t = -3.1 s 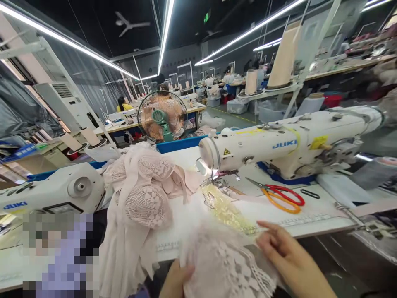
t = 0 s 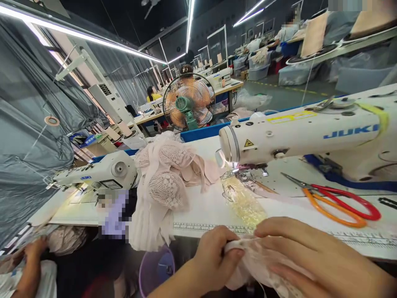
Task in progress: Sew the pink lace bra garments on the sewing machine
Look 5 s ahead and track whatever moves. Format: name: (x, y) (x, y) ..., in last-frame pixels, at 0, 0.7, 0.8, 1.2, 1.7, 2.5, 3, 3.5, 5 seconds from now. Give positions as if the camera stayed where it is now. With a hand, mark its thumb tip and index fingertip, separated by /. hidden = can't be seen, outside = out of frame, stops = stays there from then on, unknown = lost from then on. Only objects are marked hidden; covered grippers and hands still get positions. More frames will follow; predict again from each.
pink lace bra: (264, 267) (249, 280) (249, 279) (248, 273) (265, 266) outside outside outside hidden
left hand: (239, 249)/(240, 246) (227, 246)/(239, 247) (234, 252)/(243, 247) (242, 256)/(242, 248) (230, 251)/(231, 247) (228, 273)/(233, 269) outside outside (239, 230)/(235, 234)
right hand: (273, 263)/(261, 251) (243, 248)/(244, 267) (243, 248)/(245, 267) (245, 251)/(245, 268) (284, 259)/(292, 276) (310, 279)/(305, 280) unknown

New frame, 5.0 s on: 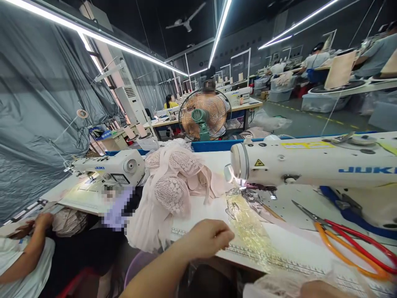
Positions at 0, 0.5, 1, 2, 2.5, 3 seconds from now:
pink lace bra: hidden (270, 266) hidden hidden hidden (219, 238)
red and orange scissors: (344, 242) (344, 242) (344, 242) (344, 242) (344, 242) (338, 236)
left hand: (238, 246)/(233, 250) (211, 231)/(218, 233) (204, 269)/(207, 278) unknown

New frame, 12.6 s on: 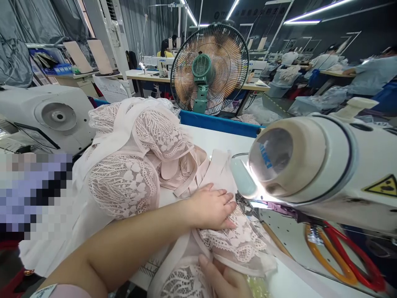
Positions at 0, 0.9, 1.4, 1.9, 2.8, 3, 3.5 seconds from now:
pink lace bra: (211, 236) (215, 263) (205, 254) (207, 261) (205, 236) (205, 231) (208, 228)
left hand: (236, 227)/(234, 204) (254, 248)/(243, 230) (215, 227)/(228, 223) (229, 281)/(228, 259) (230, 226)/(231, 227) (232, 217)/(227, 220) (228, 212)/(231, 214)

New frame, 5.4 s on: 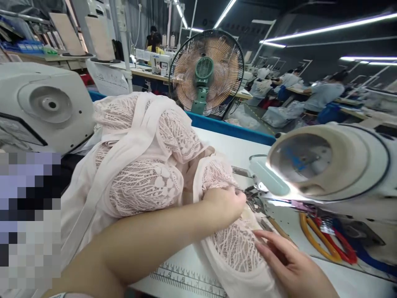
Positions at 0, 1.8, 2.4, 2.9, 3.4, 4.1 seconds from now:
left hand: (231, 209)/(237, 200) (261, 232)/(249, 213) (256, 230)/(246, 213) (256, 231)/(244, 214) (257, 232)/(244, 212) (257, 237)/(243, 214)
right hand: (258, 242)/(254, 234) (264, 244)/(252, 232) (260, 235)/(248, 227) (261, 232)/(248, 220) (266, 228)/(252, 219) (260, 232)/(247, 223)

